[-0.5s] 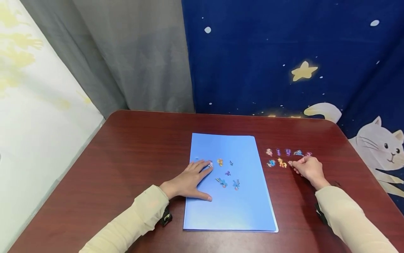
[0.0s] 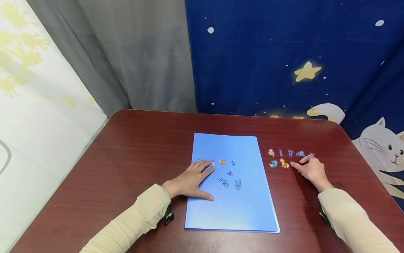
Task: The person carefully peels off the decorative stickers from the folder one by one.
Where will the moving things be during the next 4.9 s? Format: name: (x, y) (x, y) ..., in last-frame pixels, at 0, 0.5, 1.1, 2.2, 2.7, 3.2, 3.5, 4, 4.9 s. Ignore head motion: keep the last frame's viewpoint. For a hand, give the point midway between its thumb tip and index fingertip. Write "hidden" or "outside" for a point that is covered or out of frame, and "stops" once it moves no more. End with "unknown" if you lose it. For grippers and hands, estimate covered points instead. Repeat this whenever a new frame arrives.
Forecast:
right hand: (293, 165) (294, 168) (267, 170) (237, 181) (237, 180) (235, 181) (236, 182) (235, 181) (240, 181)

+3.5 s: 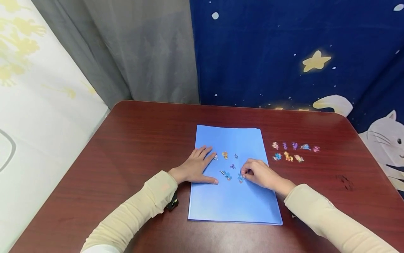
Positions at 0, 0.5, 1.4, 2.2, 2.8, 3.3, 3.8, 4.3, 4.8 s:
blue winged pony sticker: (241, 179) (241, 178) (242, 175) (297, 156) (312, 157) stops
right hand: (239, 176) (238, 175) (243, 175) (298, 159) (312, 159) (307, 161) (308, 162) (298, 159) (245, 154)

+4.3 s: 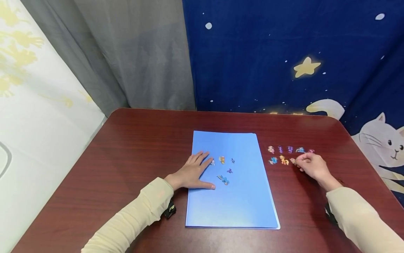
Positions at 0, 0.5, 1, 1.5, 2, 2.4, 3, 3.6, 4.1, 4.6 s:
tiny blue-grey sticker: (233, 160) (233, 160) (233, 160) (233, 161) (233, 160) (234, 157) (253, 157) (298, 155) (311, 160) (311, 161)
right hand: (294, 161) (242, 158) (230, 159) (229, 160) (230, 159) (231, 157) (250, 158) (296, 157) (310, 163) (312, 166)

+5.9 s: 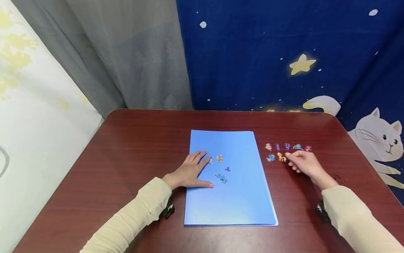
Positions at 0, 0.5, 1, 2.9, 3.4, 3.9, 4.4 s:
small purple sticker: (227, 169) (227, 169) (227, 170) (239, 168) (258, 170) (272, 168) (274, 166)
right hand: (284, 158) (233, 167) (225, 168) (237, 167) (256, 169) (269, 168) (273, 166)

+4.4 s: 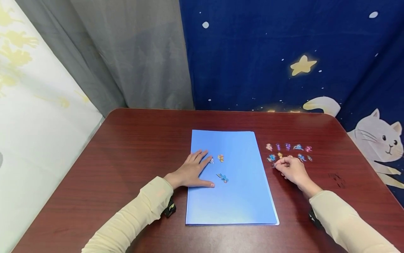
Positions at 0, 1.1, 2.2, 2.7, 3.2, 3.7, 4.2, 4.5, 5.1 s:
right hand: (273, 166) (273, 167) (230, 172) (216, 174) (213, 176) (213, 178) (214, 177) (215, 177) (218, 177)

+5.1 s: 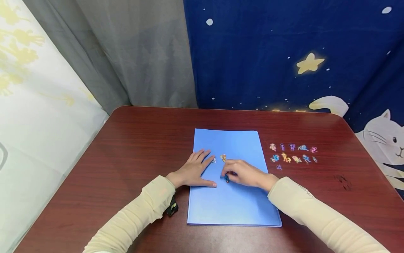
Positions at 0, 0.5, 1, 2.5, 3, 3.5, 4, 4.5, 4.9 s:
large turquoise pony sticker: (227, 179) (230, 175) (258, 170) (290, 170) stops
right hand: (220, 177) (230, 174) (259, 171) (292, 170) (289, 171) (278, 166) (236, 157) (220, 156) (217, 156)

